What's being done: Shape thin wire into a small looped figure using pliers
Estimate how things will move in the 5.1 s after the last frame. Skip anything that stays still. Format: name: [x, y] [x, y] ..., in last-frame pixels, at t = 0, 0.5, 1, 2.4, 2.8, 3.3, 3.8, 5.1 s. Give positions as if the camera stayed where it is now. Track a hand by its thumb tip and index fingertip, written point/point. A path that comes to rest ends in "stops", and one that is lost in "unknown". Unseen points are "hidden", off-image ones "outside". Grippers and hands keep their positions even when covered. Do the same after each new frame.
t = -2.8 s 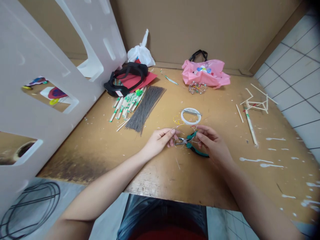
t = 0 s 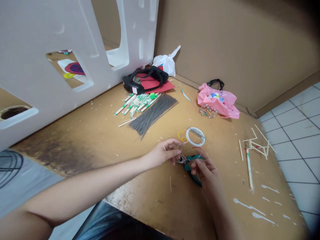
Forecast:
thin looped silver wire: [186, 153] [188, 154] [187, 153] [182, 172] [183, 159] [188, 161] [187, 162] [185, 158]
left hand: [184, 152]/[182, 148] [184, 152]/[181, 148] [184, 152]/[182, 148] [185, 155]/[178, 156] [182, 146]/[176, 149] [188, 163]/[184, 156] [186, 164]/[180, 162] [185, 158]/[180, 152]
right hand: [197, 160]/[195, 153] [198, 160]/[195, 157] [200, 159]/[194, 154] [193, 161]/[188, 160] [194, 164]/[191, 156] [199, 161]/[198, 158] [198, 161]/[196, 160] [196, 161]/[194, 159]

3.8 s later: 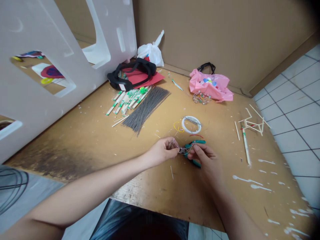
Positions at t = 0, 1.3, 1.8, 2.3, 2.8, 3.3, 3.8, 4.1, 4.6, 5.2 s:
thin looped silver wire: [184, 149] [182, 146] [182, 143] [181, 143] [180, 142] [181, 145] [182, 143] stops
left hand: [183, 151]/[177, 150] [181, 146]/[176, 141] [178, 141]/[174, 136] [178, 142]/[175, 137] [177, 139]/[172, 135] [181, 146]/[176, 139] [177, 138]/[174, 134] [176, 135]/[172, 132] [176, 137]/[175, 133] [176, 136]/[175, 132]

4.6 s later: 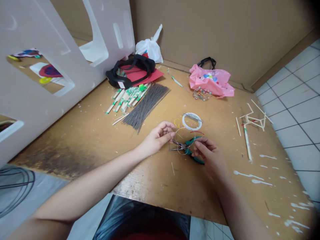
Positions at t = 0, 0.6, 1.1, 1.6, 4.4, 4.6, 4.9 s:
thin looped silver wire: [183, 140] [184, 139] [184, 138] [183, 138] [181, 134] [177, 138] [177, 144]

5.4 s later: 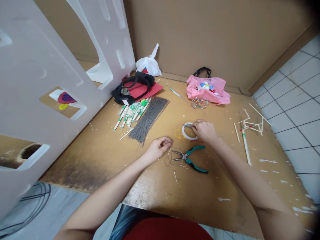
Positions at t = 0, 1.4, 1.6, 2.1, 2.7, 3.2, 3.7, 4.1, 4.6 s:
left hand: [172, 145]/[172, 144] [176, 148]/[176, 150] [178, 151]/[180, 152] [178, 155]/[176, 158] [181, 152]/[180, 155] [180, 148]/[180, 151] [166, 132]/[179, 143] [159, 130]/[183, 139] [182, 154]/[179, 155]
right hand: [194, 126]/[194, 129] [191, 148]/[189, 151] [191, 148]/[189, 151] [187, 152]/[185, 152] [183, 153]/[183, 156] stops

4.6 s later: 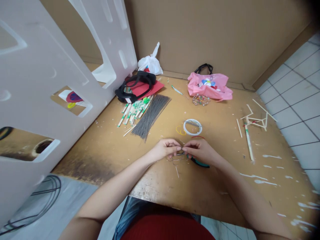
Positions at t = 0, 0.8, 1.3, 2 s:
green-handled pliers: [190, 153] [191, 153] [212, 152] [212, 150]
left hand: [182, 149]/[179, 150] [176, 138]/[176, 140] [176, 140]/[175, 141] [177, 145]/[176, 147]
right hand: [184, 148]/[184, 150] [202, 164]/[193, 148] [228, 162]/[222, 156] [221, 154]/[213, 143]

